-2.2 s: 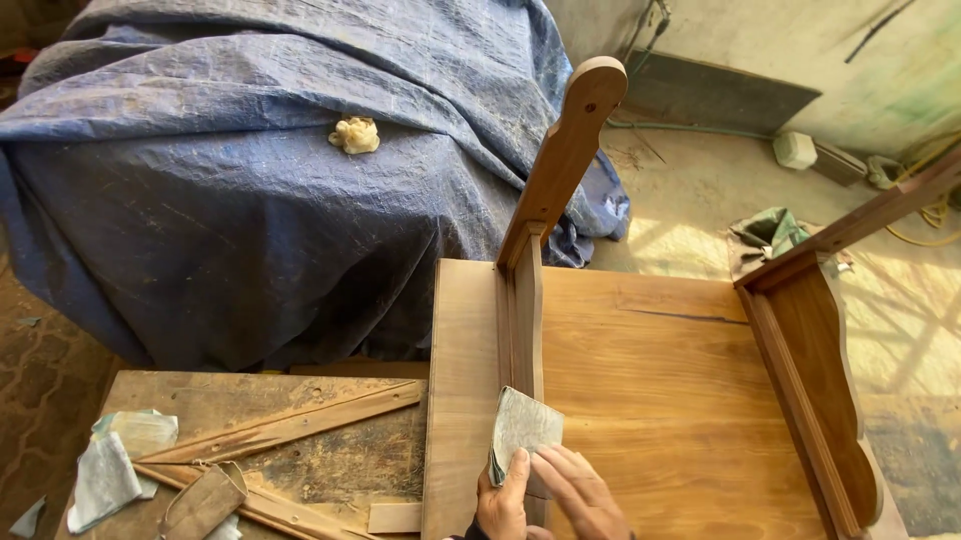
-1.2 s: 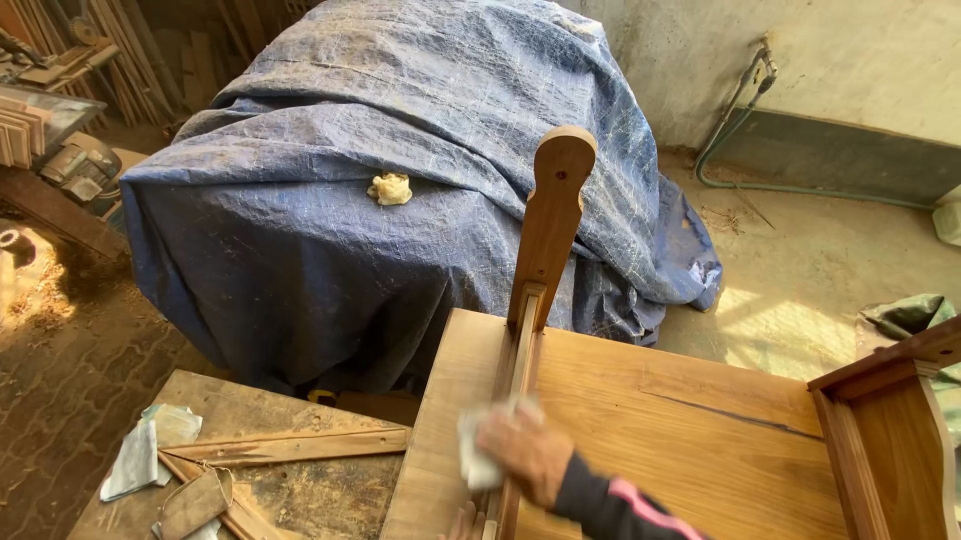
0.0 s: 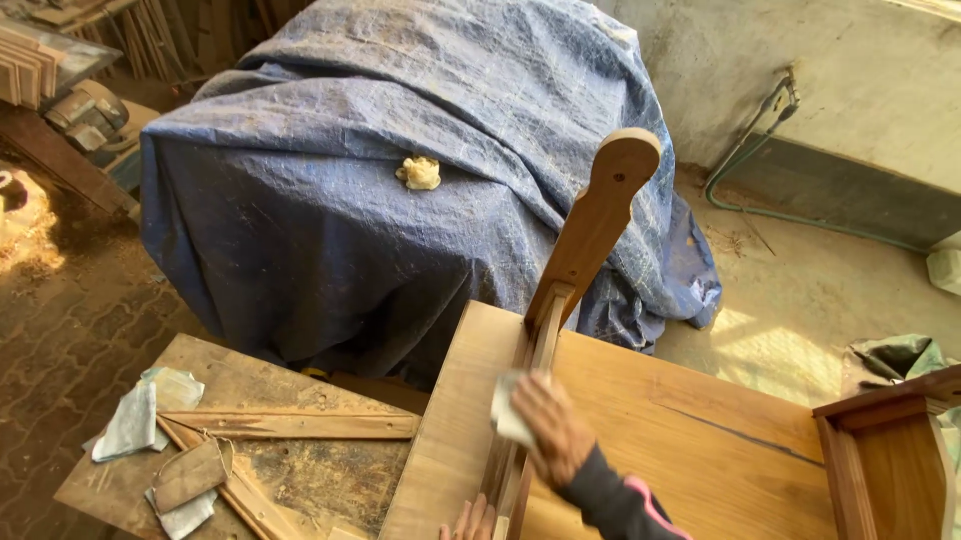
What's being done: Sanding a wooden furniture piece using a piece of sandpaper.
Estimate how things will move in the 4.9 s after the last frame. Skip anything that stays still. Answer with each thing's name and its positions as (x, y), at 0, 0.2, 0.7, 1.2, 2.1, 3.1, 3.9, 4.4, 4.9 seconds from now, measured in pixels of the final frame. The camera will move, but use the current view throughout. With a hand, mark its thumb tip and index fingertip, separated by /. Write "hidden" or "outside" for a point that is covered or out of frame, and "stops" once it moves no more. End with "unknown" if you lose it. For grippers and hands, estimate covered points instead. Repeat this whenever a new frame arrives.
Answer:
folded grey sandpaper sheet: (515, 407) (516, 391) (514, 388) (535, 295) (518, 414) (470, 498) outside (494, 482) outside
left hand: (498, 523)/(482, 498) (507, 537)/(484, 492) (511, 528)/(490, 483) (506, 525)/(482, 483) (515, 524)/(503, 473) outside outside stops
right hand: (522, 433)/(514, 390) (534, 435)/(507, 397) (517, 430)/(512, 389) (541, 317)/(532, 290) (534, 452)/(510, 415) (492, 531)/(466, 488) outside/(472, 524) (510, 527)/(477, 496) outside/(484, 527)

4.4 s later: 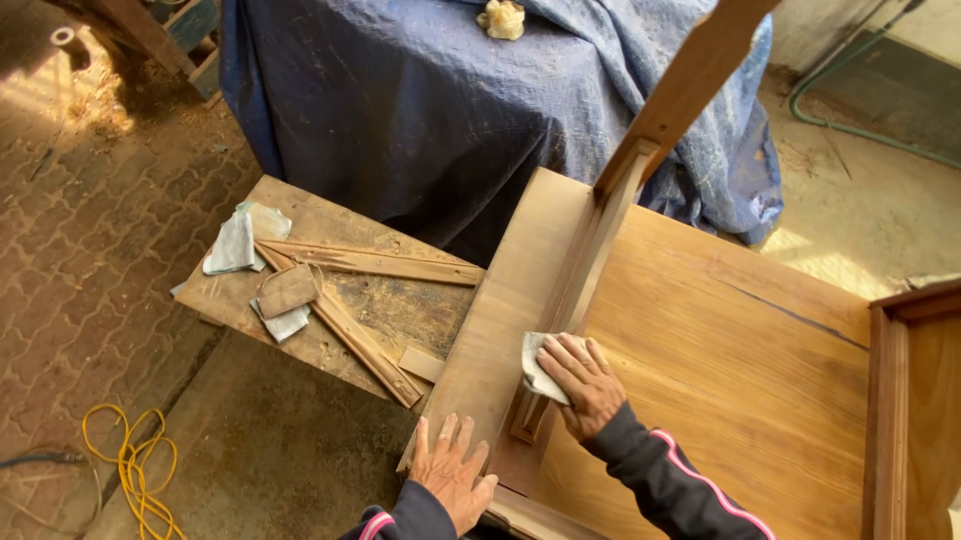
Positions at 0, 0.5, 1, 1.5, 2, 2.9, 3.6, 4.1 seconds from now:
folded grey sandpaper sheet: (548, 364) (539, 432) (535, 440) (558, 410) (524, 404) (551, 410) (546, 431) (537, 441)
left hand: (492, 482)/(481, 443) (494, 485)/(482, 448) (492, 482)/(480, 442) (492, 478)/(479, 441) (528, 428)/(513, 397) (531, 419)/(523, 407) (523, 414)/(514, 414) (515, 422)/(508, 424)
right hand: (560, 404)/(533, 373) (567, 438)/(537, 400) (554, 465)/(523, 438) (578, 428)/(550, 404) (537, 416)/(540, 398) (545, 430)/(544, 414) (550, 438)/(558, 428) (547, 440)/(552, 434)

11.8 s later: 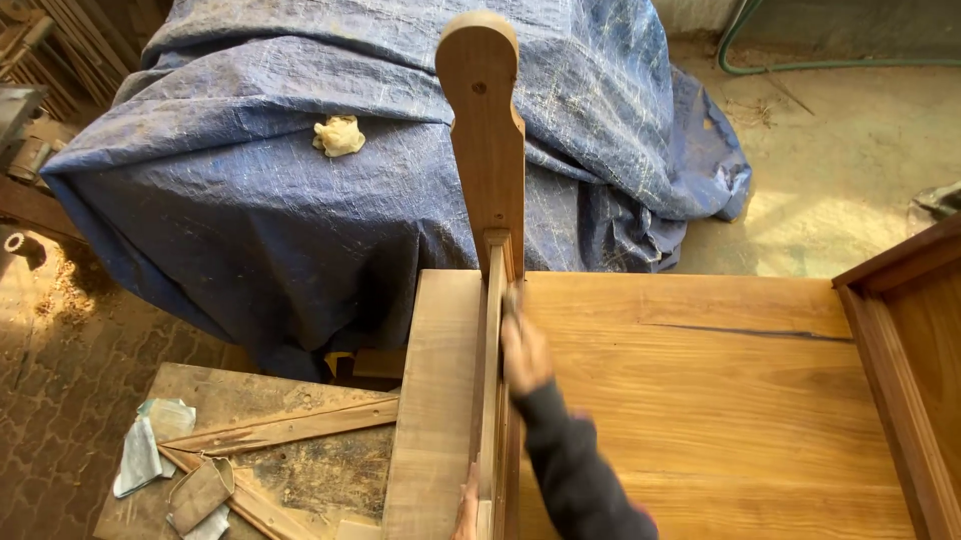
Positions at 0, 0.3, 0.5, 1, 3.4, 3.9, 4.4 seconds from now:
folded grey sandpaper sheet: (510, 306) (509, 388) (513, 310) (513, 380) (515, 349) (554, 381) (536, 318)
right hand: (511, 325)/(508, 317) (508, 396)/(509, 364) (512, 322)/(505, 339) (516, 383)/(506, 395) (514, 353)/(507, 349) (558, 378)/(544, 362) (521, 337)/(518, 329)

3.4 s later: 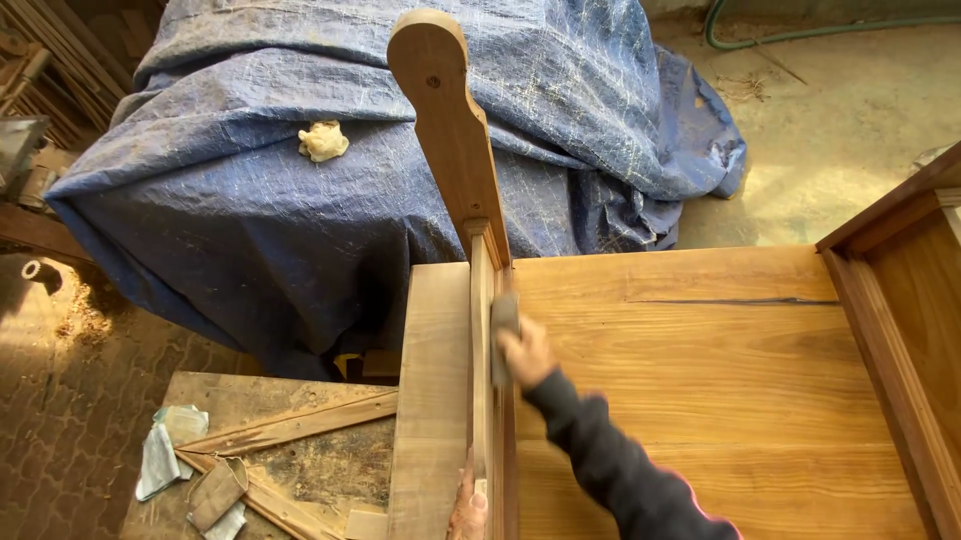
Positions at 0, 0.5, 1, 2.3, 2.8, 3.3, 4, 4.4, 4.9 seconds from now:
folded grey sandpaper sheet: (505, 333) (543, 361) (523, 300) outside (525, 512) (498, 459) (510, 289) (503, 349) (511, 427)
right hand: (504, 337)/(497, 334) (547, 358)/(533, 343) (509, 320)/(506, 312) outside (526, 526)/(517, 502) (500, 485)/(493, 446) (508, 301)/(509, 271) (496, 366)/(500, 320) (500, 445)/(507, 393)

